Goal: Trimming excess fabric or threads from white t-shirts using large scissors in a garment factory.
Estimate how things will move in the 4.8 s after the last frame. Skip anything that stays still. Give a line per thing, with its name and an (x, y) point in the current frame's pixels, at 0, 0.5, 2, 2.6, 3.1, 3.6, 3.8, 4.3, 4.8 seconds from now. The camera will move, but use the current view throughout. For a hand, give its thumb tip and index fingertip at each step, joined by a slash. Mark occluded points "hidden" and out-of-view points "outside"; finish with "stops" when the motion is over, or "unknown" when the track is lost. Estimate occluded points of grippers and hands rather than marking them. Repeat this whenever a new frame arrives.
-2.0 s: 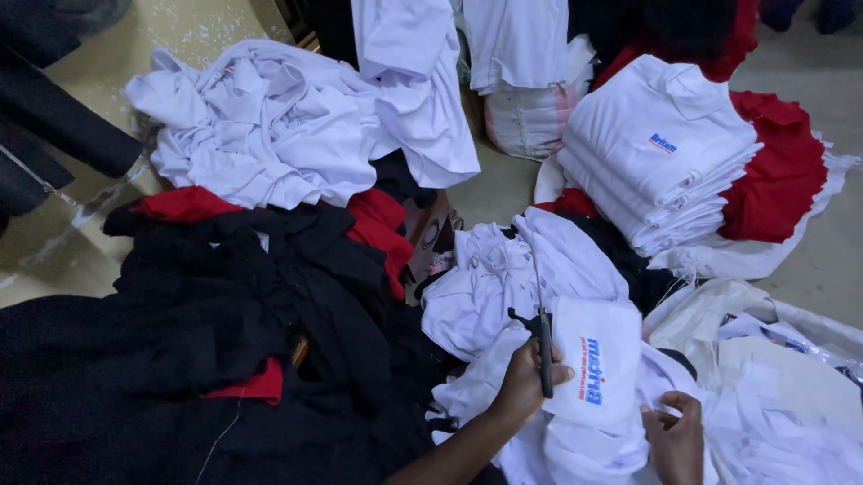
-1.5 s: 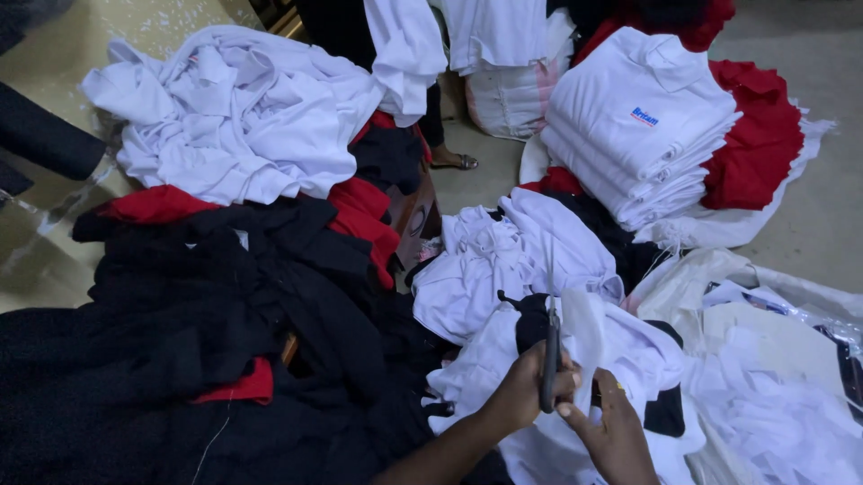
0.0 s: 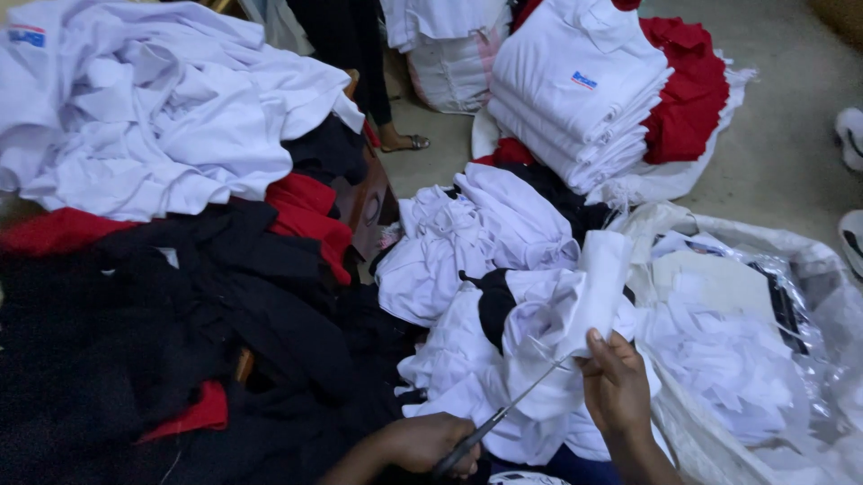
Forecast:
large black-handled scissors: (499, 416) (503, 404) (485, 384) (504, 391) (505, 398) (505, 402) (499, 394) (501, 387) (497, 395)
white t-shirt with logo: (546, 350) (536, 346) (539, 327) (533, 322) (533, 328) (540, 333) (540, 299) (507, 309) (501, 317)
white embroidery backing piece: (597, 290) (585, 294) (572, 368) (571, 361) (565, 390) (594, 385) (603, 338) (557, 345) (547, 379)
left hand: (471, 470)/(469, 466) (484, 458)/(488, 443) (442, 400)/(445, 382) (470, 437)/(461, 430) (469, 457)/(466, 441) (457, 436)/(458, 418) (469, 443)/(468, 424) (473, 453)/(466, 438) (476, 447)/(473, 443)
right hand: (592, 333)/(581, 326) (569, 348)/(550, 351) (562, 346)/(547, 340) (561, 365)/(561, 339) (550, 387)/(550, 358) (585, 349)/(586, 338) (599, 331)/(613, 349) (555, 355)/(547, 337) (538, 390)/(529, 374)

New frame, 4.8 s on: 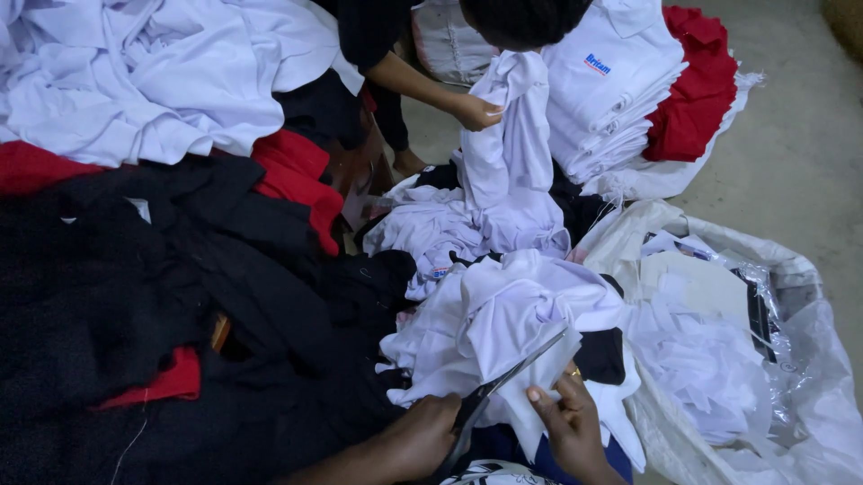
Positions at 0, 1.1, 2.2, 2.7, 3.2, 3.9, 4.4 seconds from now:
large black-handled scissors: (488, 388) (468, 394) (425, 306) (399, 305) (488, 326) (473, 308) (521, 355)
white t-shirt with logo: (512, 317) (506, 317) (512, 316) (474, 211) (506, 225) stops
black t-shirt with logo: (601, 354) (601, 354) (601, 354) (601, 354) (601, 354) (585, 324) (582, 347)
white embroidery backing piece: (542, 377) (508, 395) (525, 300) (481, 294) (716, 323) hidden hidden
left hand: (462, 439)/(459, 434) (449, 428)/(445, 427) (445, 335)/(434, 331) (425, 340)/(414, 342) (484, 374)/(477, 369) (506, 354)/(492, 343) (527, 395)/(519, 376)
right hand: (532, 388)/(524, 370) (498, 402)/(537, 421) (502, 300)/(503, 298) (466, 220)/(458, 221) (743, 318)/(737, 326) (510, 416)/(506, 415) (541, 391)/(539, 360)

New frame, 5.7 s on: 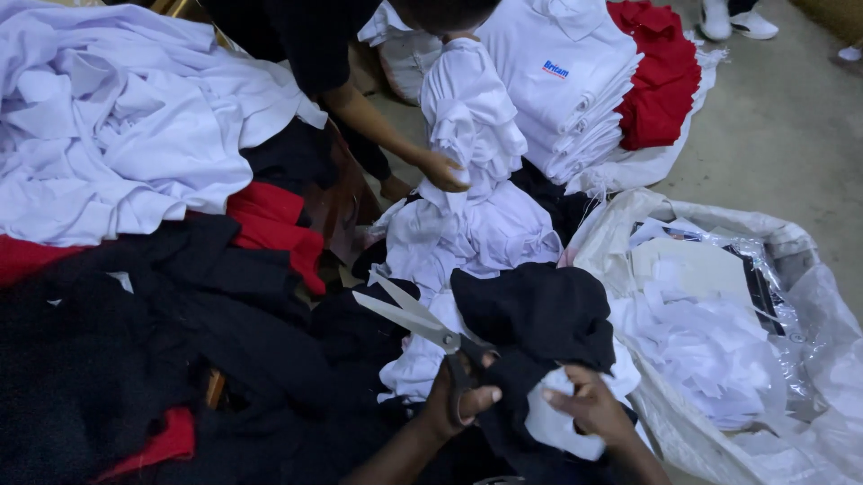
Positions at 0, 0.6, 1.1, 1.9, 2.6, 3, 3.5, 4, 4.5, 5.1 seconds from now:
large black-handled scissors: (449, 341) (484, 330) (491, 341) (458, 303) (486, 333) (509, 331) (489, 431) (490, 437) (502, 424) (515, 401)
black t-shirt with logo: (537, 337) (546, 328) (547, 333) (566, 303) (540, 301) (530, 322) (539, 323) (527, 331) (515, 324) (514, 320)
white embroidery backing piece: (560, 415) (507, 417) (511, 347) (515, 342) (524, 361) (544, 374) (619, 326) (603, 336) (586, 352) (569, 369)
left hand: (495, 394)/(490, 363) (502, 357)/(484, 352) (521, 362)/(518, 339) (489, 341)/(480, 321) (510, 366)/(492, 352) (532, 388)/(527, 369) outside outside (494, 472)/(487, 476) (511, 449)/(503, 447)
right hand: (544, 392)/(550, 389) (534, 382)/(545, 394) (538, 375)/(549, 392) (542, 354)/(539, 335) (533, 372)/(527, 374) (518, 411)/(520, 379) (608, 356)/(613, 315) (589, 365)/(588, 331) (576, 388)/(574, 375) (560, 395)/(561, 381)

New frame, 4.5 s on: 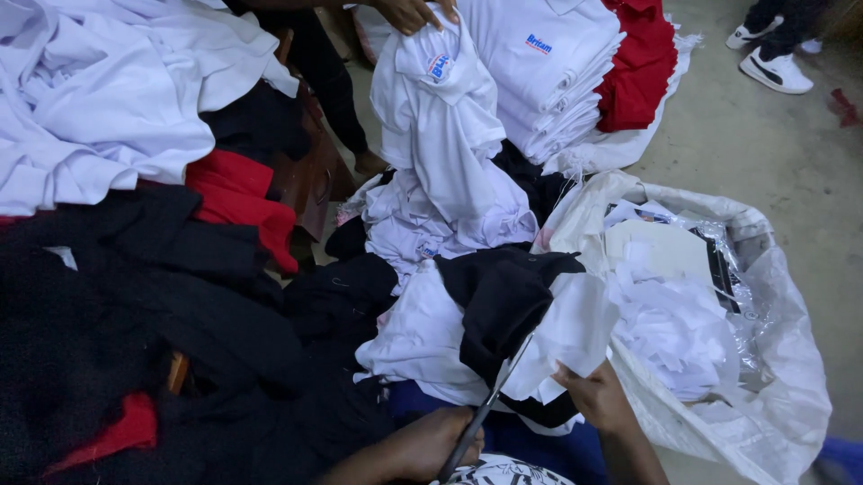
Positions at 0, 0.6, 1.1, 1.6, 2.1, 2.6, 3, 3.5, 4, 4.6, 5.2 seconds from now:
large black-handled scissors: (485, 407) (498, 383) (495, 378) (458, 378) (476, 404) (479, 391) (474, 354) (558, 342) (522, 340) (468, 397) (471, 403)
black t-shirt with logo: (499, 307) (500, 303) (500, 304) (506, 300) (510, 307) (503, 310) (502, 310) (515, 295) (508, 301) (525, 304) (521, 306)
white embroidery backing piece: (566, 334) (551, 351) (537, 361) (549, 373) (564, 371) (522, 399) (546, 397) (545, 410) (562, 368) (556, 394) (570, 393)
left hand: (477, 454)/(470, 458) (494, 430)/(485, 429) (491, 424)/(481, 416) (407, 387)/(412, 370) (431, 445)/(440, 428) (455, 442)/(452, 439) (435, 393)/(426, 389) (540, 370)/(524, 338) (516, 393)/(499, 360) (444, 451)/(438, 440) (433, 450)/(427, 440)
right hand: (556, 369)/(554, 356) (542, 377)/(542, 363) (532, 389)/(533, 384) (523, 363)/(539, 359) (556, 363)/(579, 386) (505, 399)/(535, 419) (542, 369)/(546, 354) (528, 372)/(525, 372) (552, 344)/(578, 333) (542, 395)/(545, 384) (557, 380)/(576, 366)

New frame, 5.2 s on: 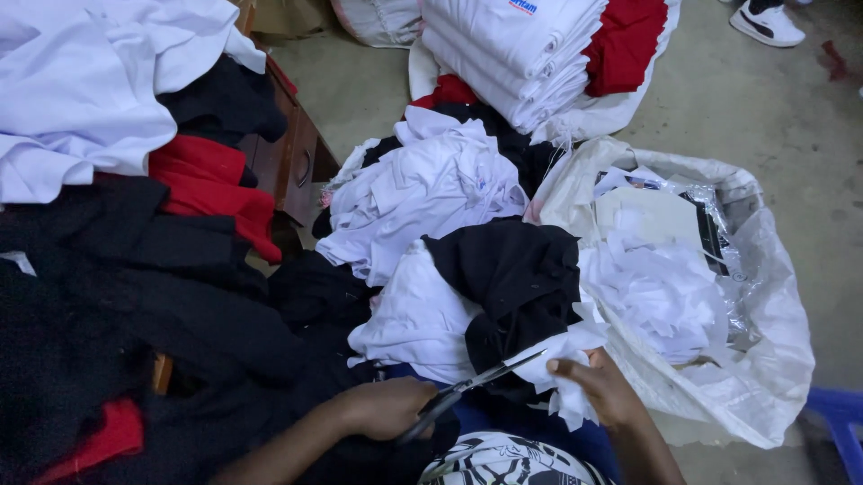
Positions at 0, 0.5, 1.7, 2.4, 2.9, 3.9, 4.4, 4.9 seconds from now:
large black-handled scissors: (465, 385) (478, 383) (456, 372) (472, 391) (510, 290) (370, 240) (462, 282) (417, 227)
black t-shirt with logo: (512, 286) (515, 285) (518, 291) (514, 290) (518, 292) (354, 228) stops
white t-shirt with logo: (415, 317) (415, 317) (415, 317) (415, 317) (415, 317) (415, 317) (482, 302) (495, 324)
white embroidery backing piece: (564, 370) (562, 369) (536, 391) (506, 410) (543, 397) (645, 261) hidden hidden
left hand: (428, 435)/(422, 425) (445, 426)/(443, 411) (424, 380)/(412, 369) (438, 423)/(430, 430) (499, 317)/(491, 292) (394, 251)/(383, 251) (479, 312)/(476, 322) (472, 303)/(471, 267)
right hand: (550, 360)/(569, 343) (535, 373)/(554, 383) (530, 373)/(543, 357) (502, 397)/(532, 416) (544, 389)/(534, 371) (621, 247)/(661, 251) (515, 329)/(519, 326) (497, 356)/(482, 367)

